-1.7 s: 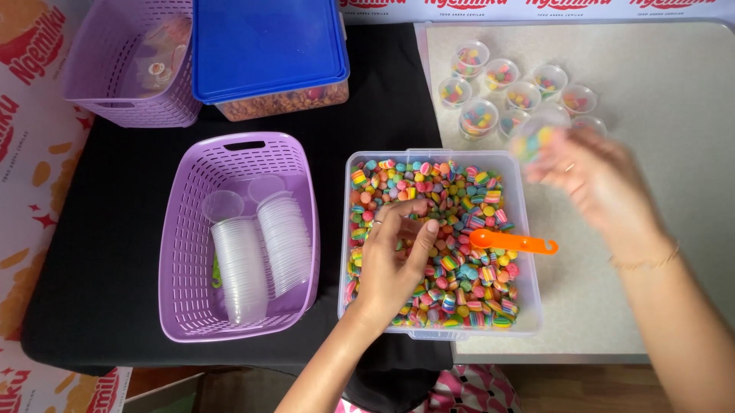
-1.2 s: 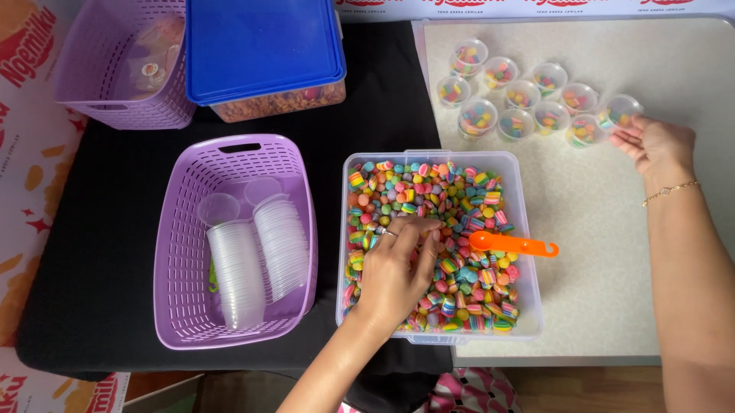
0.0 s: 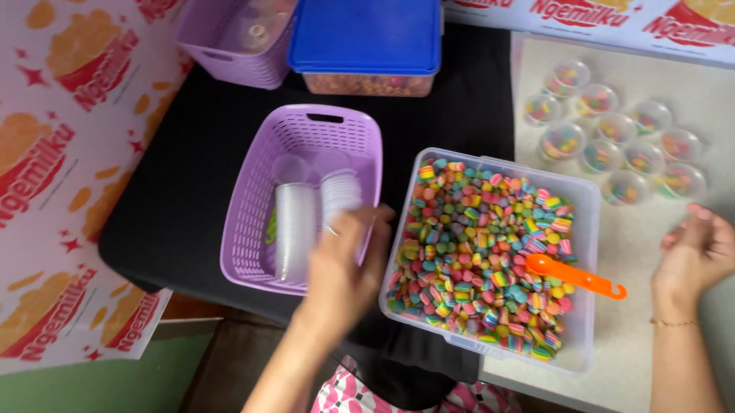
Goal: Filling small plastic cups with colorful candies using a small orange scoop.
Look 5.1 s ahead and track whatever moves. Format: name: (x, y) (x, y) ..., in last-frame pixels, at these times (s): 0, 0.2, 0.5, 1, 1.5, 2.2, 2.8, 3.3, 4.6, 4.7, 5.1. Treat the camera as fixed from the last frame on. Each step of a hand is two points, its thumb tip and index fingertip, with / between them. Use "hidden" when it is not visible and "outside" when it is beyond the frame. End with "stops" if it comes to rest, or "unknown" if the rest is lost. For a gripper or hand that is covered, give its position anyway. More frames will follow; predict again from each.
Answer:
small clear lidded plastic cup: (292, 170) (291, 169) (291, 169) (290, 152) (445, 227) (434, 231) (438, 233) (437, 231) (439, 229) (433, 227) (432, 226)
small orange scoop: (574, 276) (574, 276) (574, 276) (574, 276) (574, 276) (577, 232) (526, 236) (513, 242) (531, 208) (533, 215) (524, 211)
left hand: (380, 230)/(385, 212) (274, 183)/(296, 171) (283, 167)/(284, 163) (270, 137)/(272, 134) (442, 221)/(456, 207) (465, 250)/(419, 202) (467, 255)/(422, 206) (465, 254)/(425, 210) (466, 255)/(422, 207) (461, 251)/(415, 205) (460, 251)/(415, 207)
right hand: (701, 213)/(690, 210) (696, 208)/(679, 208) (677, 206)/(664, 206) (669, 206)/(653, 207) (629, 280)/(578, 240) (597, 243)/(583, 232) (538, 234)/(528, 232) (525, 242)/(512, 244) (552, 214)/(537, 204) (548, 215)/(536, 208) (543, 211)/(524, 204)

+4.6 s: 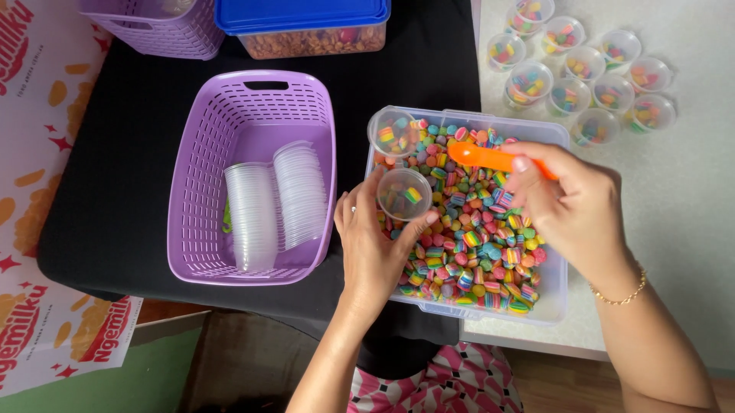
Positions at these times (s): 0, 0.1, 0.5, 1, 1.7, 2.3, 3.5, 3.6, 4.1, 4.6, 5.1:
small clear lidded plastic cup: (404, 194) (397, 192) (395, 191) (397, 191) (405, 196) (400, 193) (408, 197) (408, 198) (418, 202) (418, 202) (402, 193)
small orange scoop: (498, 159) (502, 168) (494, 164) (476, 174) (493, 162) (516, 185) (509, 209) (510, 213) (491, 190) (443, 210) (513, 205)
left hand: (434, 218)/(383, 172) (428, 216)/(375, 169) (427, 215)/(375, 172) (428, 214)/(381, 170) (435, 221)/(390, 174) (432, 217)/(385, 174) (438, 222)/(393, 177) (439, 222)/(394, 178) (445, 232)/(402, 186) (444, 232)/(404, 184) (432, 218)/(383, 173)
right hand: (521, 164)/(505, 155) (518, 166)/(505, 160) (513, 162)/(493, 157) (499, 169)/(472, 164) (512, 152)/(492, 154) (540, 183)/(521, 177) (520, 201)/(502, 203) (520, 207)/(504, 203) (515, 186)/(493, 178) (492, 213)/(455, 208) (534, 203)/(514, 195)

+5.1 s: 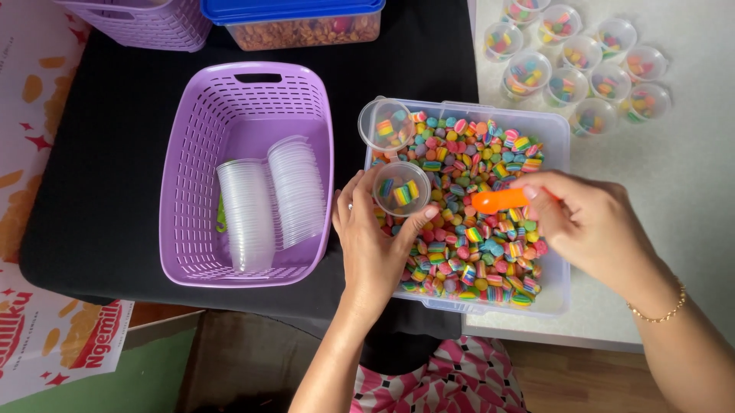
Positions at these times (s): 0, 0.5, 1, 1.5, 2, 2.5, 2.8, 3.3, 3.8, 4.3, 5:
small clear lidded plastic cup: (402, 189) (402, 189) (401, 190) (412, 197) (410, 193) (408, 194) (408, 193) (415, 196) (414, 196) (407, 192) (401, 189)
small orange scoop: (514, 198) (477, 215) (465, 207) (488, 189) (494, 208) (470, 214) (476, 206) (468, 195) (471, 192) (533, 190) (482, 193)
left hand: (434, 214)/(382, 169) (435, 214)/(382, 170) (435, 214)/(379, 170) (441, 225)/(397, 179) (440, 220)/(395, 172) (439, 221)/(392, 173) (439, 220)/(390, 173) (445, 225)/(402, 175) (444, 223)/(401, 174) (439, 219)/(389, 174) (432, 213)/(381, 169)
right hand: (536, 197)/(516, 189) (487, 204)/(471, 209) (480, 199)/(462, 196) (509, 187)/(486, 174) (516, 207)/(496, 199) (480, 203)/(466, 210) (493, 198)/(475, 197) (502, 201)/(474, 188) (515, 199)/(491, 190) (554, 188)/(537, 182) (497, 190)/(479, 188)

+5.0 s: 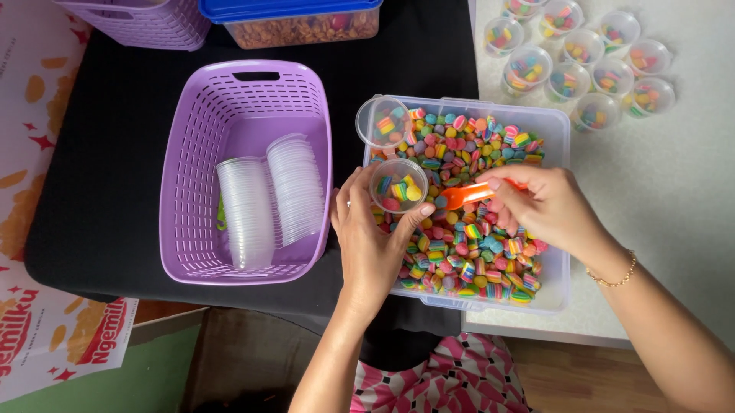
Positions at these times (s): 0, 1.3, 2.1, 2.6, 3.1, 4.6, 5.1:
small clear lidded plastic cup: (399, 187) (419, 197) (424, 198) (435, 206) (439, 210) (426, 205) (430, 203)
small orange scoop: (480, 190) (450, 213) (531, 186) (561, 218) stops
left hand: (429, 211)/(379, 167) (445, 229)/(403, 178) (450, 233)/(408, 179) (456, 245)/(421, 185) (458, 253)/(422, 189) (412, 198)/(407, 225) (420, 202)/(412, 223)
right hand: (496, 187)/(479, 185) (515, 208)/(472, 206) (555, 190)/(550, 177) (591, 180)/(603, 166) (482, 179)/(452, 172) (428, 207)/(423, 226) (429, 215)/(418, 218)

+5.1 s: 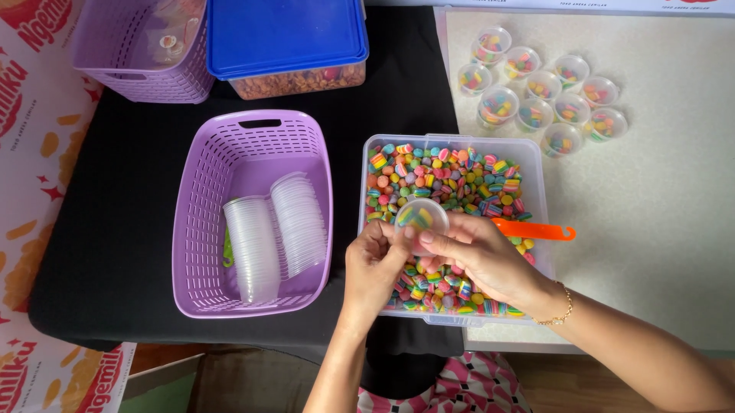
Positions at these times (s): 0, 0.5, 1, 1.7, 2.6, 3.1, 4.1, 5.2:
small clear lidded plastic cup: (421, 226) (422, 227) (424, 230) (434, 238) (440, 225) (511, 181) (602, 165) (591, 163)
left hand: (412, 226)/(407, 246) (412, 232)/(405, 254) (418, 235)/(407, 255) (426, 248)/(415, 258) (443, 248)/(428, 251) (428, 236)/(429, 239) (429, 247)/(426, 247) (214, 200)/(235, 184)
right hand: (421, 237)/(412, 240) (440, 213)/(418, 241) (433, 217)/(413, 236) (440, 228)/(422, 231) (448, 231)/(429, 213) (532, 175)/(492, 161) (609, 159)/(611, 161) (616, 189)/(617, 183)

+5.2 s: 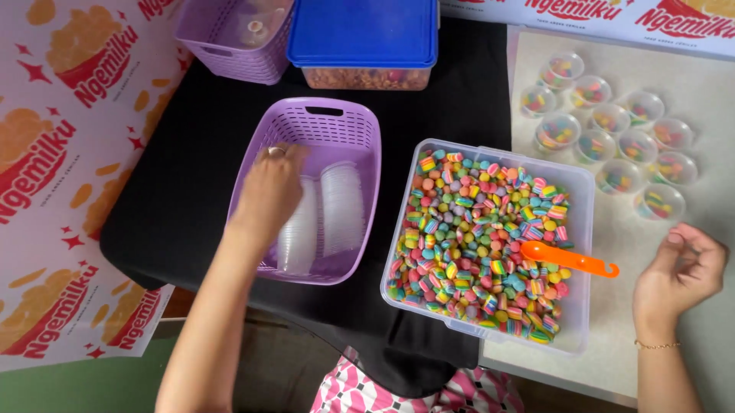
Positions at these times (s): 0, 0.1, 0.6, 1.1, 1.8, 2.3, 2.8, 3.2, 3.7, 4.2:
small clear lidded plastic cup: hidden hidden (286, 160) (416, 214) (428, 223) (423, 222) (425, 222) stops
small orange scoop: (568, 259) (568, 259) (568, 259) (568, 259) (550, 283) (487, 287) (477, 284) (472, 284) (486, 301) (484, 295)
left hand: (279, 169)/(300, 159) (259, 179)/(292, 167) (285, 165)/(289, 164) (427, 223)/(421, 225) (462, 238)/(426, 198) (459, 236)/(416, 191) (458, 238)/(414, 191) (467, 242)/(421, 193) stops
right hand: (681, 236)/(684, 230) (683, 234)/(685, 227) (668, 234)/(669, 228) (664, 268)/(631, 232) (580, 289)/(566, 280) (510, 296)/(497, 285) (508, 295)/(492, 282) (493, 277)/(478, 282) (527, 308)/(499, 298) (503, 282)/(488, 288)

